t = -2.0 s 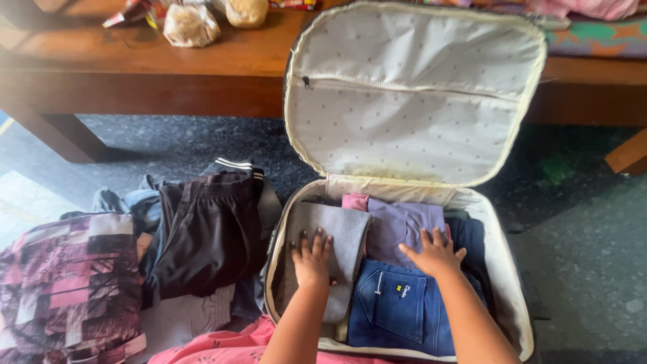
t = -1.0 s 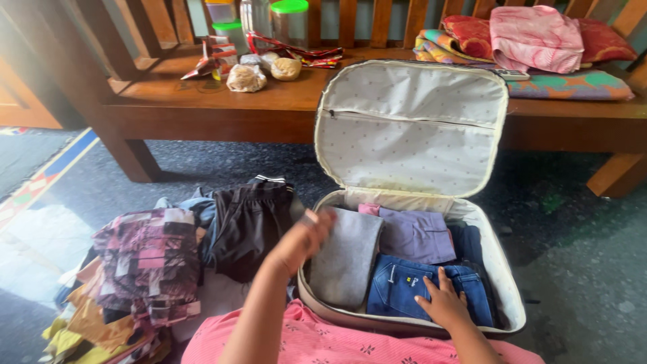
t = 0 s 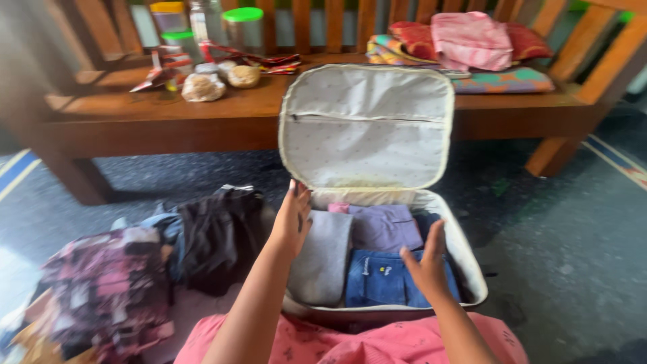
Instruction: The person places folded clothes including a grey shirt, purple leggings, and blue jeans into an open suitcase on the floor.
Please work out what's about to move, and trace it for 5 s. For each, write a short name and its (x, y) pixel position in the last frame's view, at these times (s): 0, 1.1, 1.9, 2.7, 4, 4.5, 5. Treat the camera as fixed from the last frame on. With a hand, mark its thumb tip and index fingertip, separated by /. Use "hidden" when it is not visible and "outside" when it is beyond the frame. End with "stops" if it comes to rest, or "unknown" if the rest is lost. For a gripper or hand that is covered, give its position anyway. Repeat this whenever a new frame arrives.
black pants: (224, 239) (224, 239) (228, 227) (227, 224) (226, 204) (306, 214) (383, 264)
left hand: (287, 183)/(301, 184) (259, 242)/(242, 234) (220, 246)/(200, 239) (251, 265)/(213, 240) (219, 212)/(212, 210) (287, 186)/(294, 188) (358, 225)/(369, 237)
right hand: (404, 251)/(443, 223) (370, 302)/(375, 269) (370, 305)/(376, 275) (370, 304)/(375, 275) (368, 300)/(373, 271) (372, 263)/(373, 254) (401, 242)/(393, 238)

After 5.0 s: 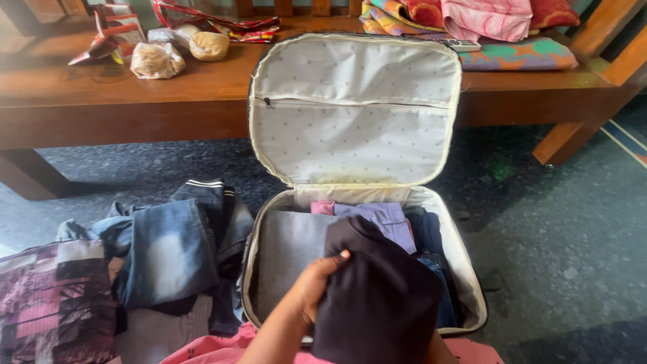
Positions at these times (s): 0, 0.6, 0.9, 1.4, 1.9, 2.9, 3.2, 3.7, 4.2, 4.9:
black pants: (376, 293) (341, 284) (334, 286) (345, 278) (341, 277) (366, 263) (374, 268) (347, 265) (325, 267) (317, 268)
left hand: (346, 256)/(359, 269) (385, 329)/(346, 287) (390, 332)/(347, 288) (300, 276)/(290, 254) (236, 263)/(241, 245) (260, 270)/(256, 239) (277, 266)/(263, 238) (286, 256)/(306, 257) (311, 273)/(306, 261) (280, 270)/(257, 245)
right hand: (398, 259)/(388, 251) (379, 273)/(371, 266) (369, 280)/(364, 267) (385, 269)/(381, 256) (424, 263)/(424, 252) (455, 253)/(467, 231) (459, 256)/(475, 242) (395, 254)/(411, 227) (360, 278)/(371, 248) (339, 296)/(344, 264)

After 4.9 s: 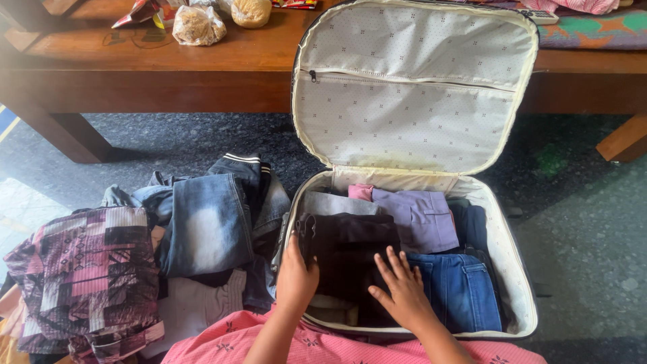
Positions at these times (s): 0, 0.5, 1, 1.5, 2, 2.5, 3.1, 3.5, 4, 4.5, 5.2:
black pants: (351, 258) (354, 259) (353, 258) (358, 260) (360, 262) (361, 262) (360, 260) (354, 258) (358, 259) (359, 259) (367, 242)
left hand: (313, 257)/(291, 230) (338, 262)/(342, 248) (333, 273)/(327, 231) (333, 276)/(321, 228) (333, 274)/(321, 227) (333, 275)/(321, 228) (332, 277)/(320, 228) (334, 279)/(318, 226) (333, 275)/(337, 235) (333, 277)/(320, 227) (340, 257)/(320, 224)
right hand: (371, 289)/(378, 256) (372, 287)/(375, 261) (377, 282)/(375, 260) (394, 234)/(392, 224) (386, 231)/(387, 226) (387, 233)/(387, 227) (385, 220)/(387, 215) (370, 248)/(366, 238) (383, 266)/(397, 240) (390, 266)/(386, 255) (389, 246)/(389, 226)

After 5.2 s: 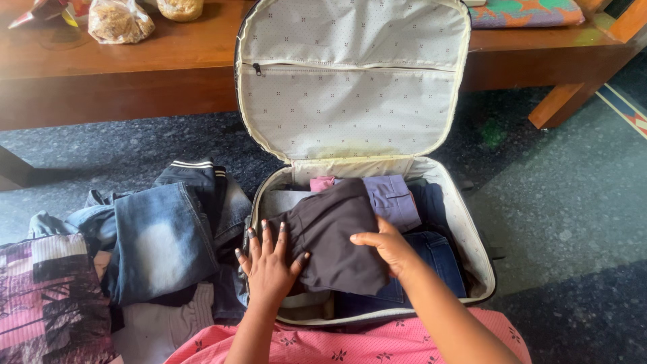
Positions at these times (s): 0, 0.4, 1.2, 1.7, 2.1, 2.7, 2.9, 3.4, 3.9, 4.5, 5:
black pants: (332, 238) (383, 217) (350, 288) (352, 279) (374, 243) (375, 255) (375, 255) (387, 242) (414, 199) (406, 202) (406, 210)
left hand: (307, 256)/(281, 225) (302, 259)/(284, 235) (324, 292)/(323, 266) (324, 272)/(315, 261) (342, 236)/(332, 225) (361, 271)/(339, 258) (358, 272)/(340, 258) (376, 260)/(351, 229) (400, 219)/(367, 197) (381, 280)/(369, 249) (376, 302)/(371, 268)
right hand: (354, 239)/(352, 218) (397, 216)/(393, 190) (372, 318)/(342, 278) (373, 302)/(358, 271) (401, 249)/(397, 238) (389, 264)/(399, 237) (391, 265)/(410, 224) (409, 256)/(412, 218) (445, 204)/(462, 169) (380, 252)/(387, 215) (380, 243)/(384, 215)

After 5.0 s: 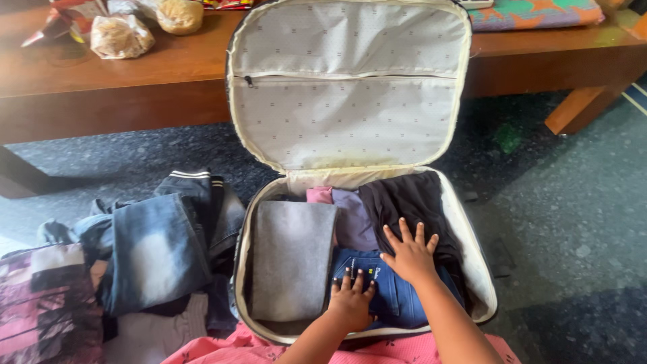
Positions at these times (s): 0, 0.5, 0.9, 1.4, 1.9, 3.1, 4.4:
faded light blue jeans: (158, 253) (158, 253) (158, 253) (158, 253) (158, 253) (202, 235) (307, 267)
left hand: (376, 319)/(372, 282) (318, 270)/(306, 231) (228, 281)/(192, 240) (200, 297)/(176, 254) (179, 284)/(178, 251) (171, 220)/(154, 212) (365, 300)/(325, 262)
right hand: (382, 256)/(386, 227) (373, 258)/(391, 224) (314, 296)/(330, 253) (313, 302)/(321, 260) (312, 301)/(321, 260) (314, 299)/(326, 260) (367, 257)/(349, 256)

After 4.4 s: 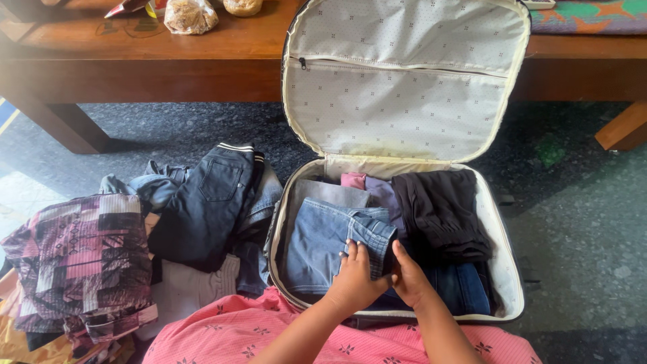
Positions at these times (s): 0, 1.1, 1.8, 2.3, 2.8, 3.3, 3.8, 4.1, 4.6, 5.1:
faded light blue jeans: (339, 246) (343, 241) (367, 249) (375, 249) (372, 245) stops
left hand: (393, 281)/(356, 242) (325, 241)/(325, 231) (291, 234)/(279, 219) (328, 259)/(326, 241) (385, 255)/(383, 236) (376, 237)/(374, 232) (380, 231)/(381, 234) (386, 247)/(371, 232) (377, 254)/(361, 239) (370, 252)/(370, 229)
right hand: (398, 243)/(379, 241) (383, 251)/(381, 236) (438, 240)/(446, 225) (372, 266)/(380, 240) (389, 263)/(398, 228) (388, 263)/(391, 230) (384, 267)/(389, 235) (393, 262)/(389, 232) (389, 261)/(385, 241) (384, 255)/(383, 233)

